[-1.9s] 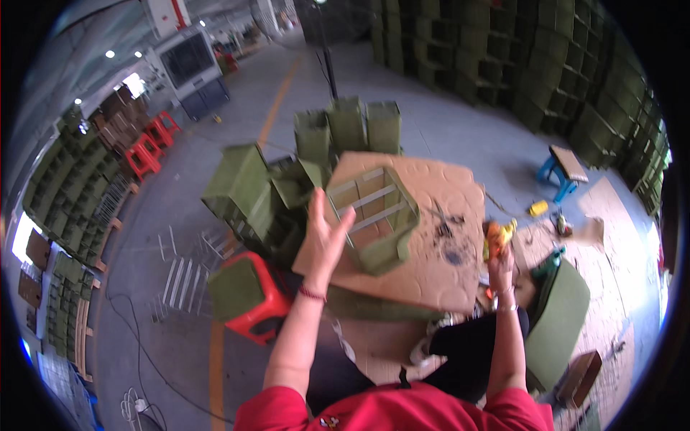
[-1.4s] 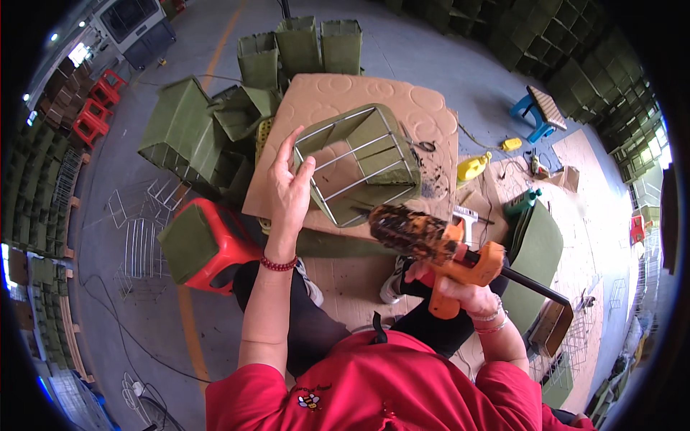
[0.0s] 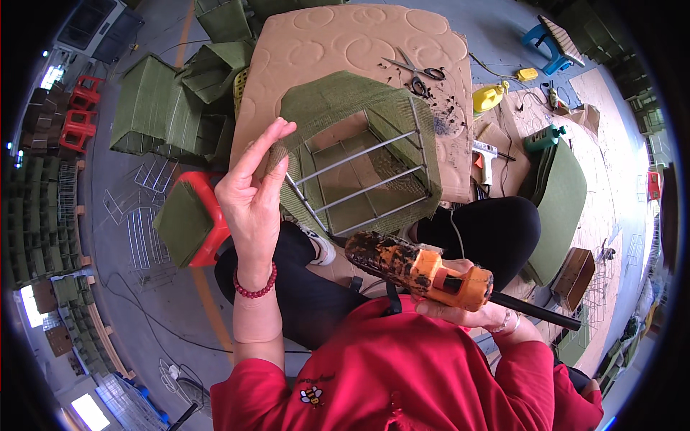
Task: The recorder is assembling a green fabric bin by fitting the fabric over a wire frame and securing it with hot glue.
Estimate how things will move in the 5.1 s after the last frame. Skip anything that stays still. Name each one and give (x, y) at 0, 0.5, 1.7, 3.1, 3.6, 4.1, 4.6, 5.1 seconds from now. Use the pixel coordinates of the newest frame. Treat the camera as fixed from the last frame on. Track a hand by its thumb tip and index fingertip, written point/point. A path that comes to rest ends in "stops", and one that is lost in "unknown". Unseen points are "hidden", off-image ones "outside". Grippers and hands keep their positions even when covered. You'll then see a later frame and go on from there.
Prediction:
orange hot glue gun: (423, 272) (417, 267) (420, 247) (421, 230) (417, 226) (424, 246) (430, 263) (437, 267)
right hand: (411, 312)/(415, 292) (406, 308)/(411, 287) (406, 297)/(408, 269) (410, 277)/(405, 265) (400, 279)/(402, 260) (414, 291)/(413, 278) (420, 304)/(419, 287) (426, 307)/(427, 296)

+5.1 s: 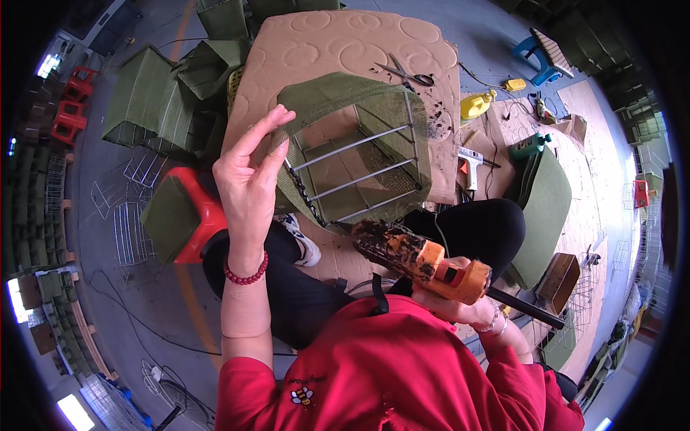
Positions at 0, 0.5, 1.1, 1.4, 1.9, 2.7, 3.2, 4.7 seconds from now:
orange hot glue gun: (425, 262) (438, 259) (414, 264) (434, 262) (440, 260) (451, 254) (455, 255) (466, 251)
right hand: (414, 301)/(416, 290) (425, 297)/(425, 286) (404, 303)/(406, 293) (417, 299)/(418, 287) (424, 295)/(424, 283) (432, 290)/(429, 281) (437, 291)/(433, 276) (446, 281)/(444, 269)

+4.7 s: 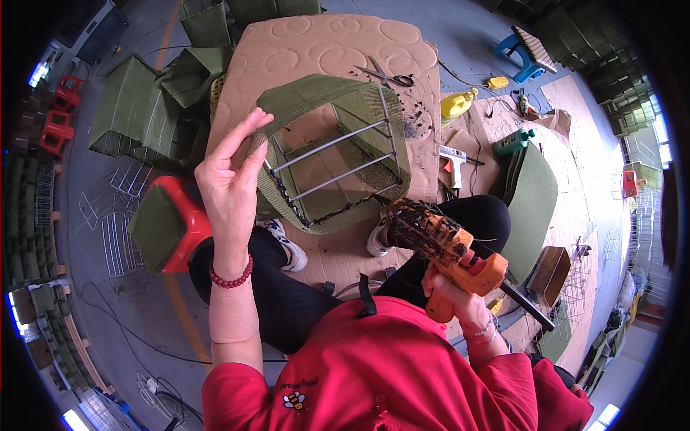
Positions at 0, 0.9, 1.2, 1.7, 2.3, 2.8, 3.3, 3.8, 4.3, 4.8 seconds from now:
orange hot glue gun: (450, 248) (458, 249) (452, 252) (451, 250) (461, 247) (460, 245) (465, 236) (469, 228) (472, 221) (474, 215)
right hand: (431, 279)/(429, 267) (437, 278)/(435, 264) (429, 281)/(429, 274) (428, 281)/(426, 272) (437, 276)/(437, 266) (438, 272)/(441, 267) (442, 266)/(443, 257) (444, 259)/(445, 250) (447, 252)/(447, 242) (448, 248)/(448, 234)

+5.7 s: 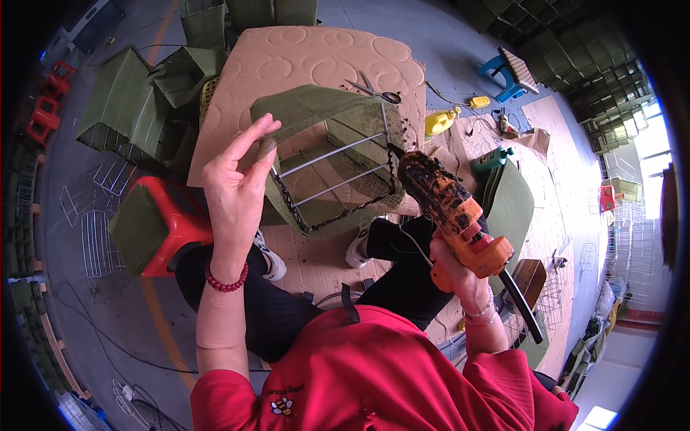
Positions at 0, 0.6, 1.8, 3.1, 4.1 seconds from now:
green fabric bin with wire frame: (329, 159) (329, 160) (305, 112) (274, 92) (274, 92)
orange hot glue gun: (456, 215) (458, 209) (430, 149) (399, 158) (399, 158)
left hand: (268, 149)/(267, 114) (270, 151)/(270, 117) (242, 84)/(243, 69) (124, 152)/(129, 145) (116, 154)/(120, 144)
right hand: (433, 250)/(437, 231) (433, 237)/(437, 222) (440, 136)/(416, 143) (447, 130)/(442, 138) (468, 98)/(465, 102)

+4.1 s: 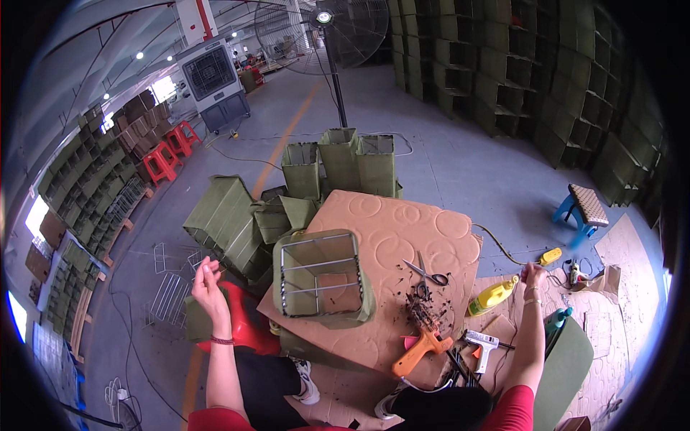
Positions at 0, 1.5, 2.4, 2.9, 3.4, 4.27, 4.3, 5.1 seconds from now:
green fabric bin with wire frame: (321, 278) (327, 275) (323, 269) (317, 265) (318, 268) (321, 269) (318, 269) (326, 268)
left hand: (211, 266)/(216, 259) (330, 334)/(335, 322) (337, 304)/(338, 293) (339, 287)/(342, 280) (337, 290)/(339, 285) (301, 289)/(303, 278) (302, 291)/(304, 280) (338, 294)/(339, 289)
right hand: (531, 263)/(528, 267) (354, 338)/(345, 318) (377, 307)/(368, 290) (367, 289)/(359, 275) (358, 294)/(351, 283) (368, 288)/(359, 276) (361, 289)/(352, 274) (355, 289)/(346, 278)

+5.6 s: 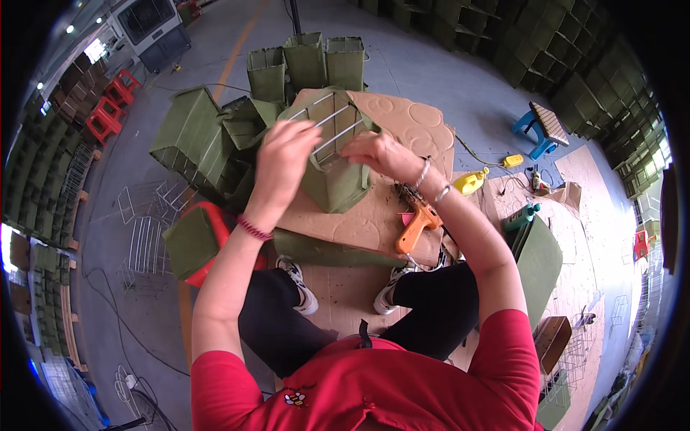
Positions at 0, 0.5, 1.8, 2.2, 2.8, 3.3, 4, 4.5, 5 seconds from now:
left hand: (314, 149)/(314, 138) (313, 176)/(317, 161) (342, 160)/(333, 158) (346, 156)/(336, 156) (344, 158)/(341, 157) (332, 169)/(341, 156) (318, 165)/(322, 150) (323, 154)/(322, 148) (316, 161)/(318, 151)
right hand: (352, 158)/(347, 153) (376, 163)/(366, 152) (363, 164)/(355, 154) (365, 167)/(364, 158) (360, 171)/(358, 163) (365, 176)/(360, 165) (360, 173)/(352, 154) (339, 163)/(335, 144) (347, 170)/(341, 148)

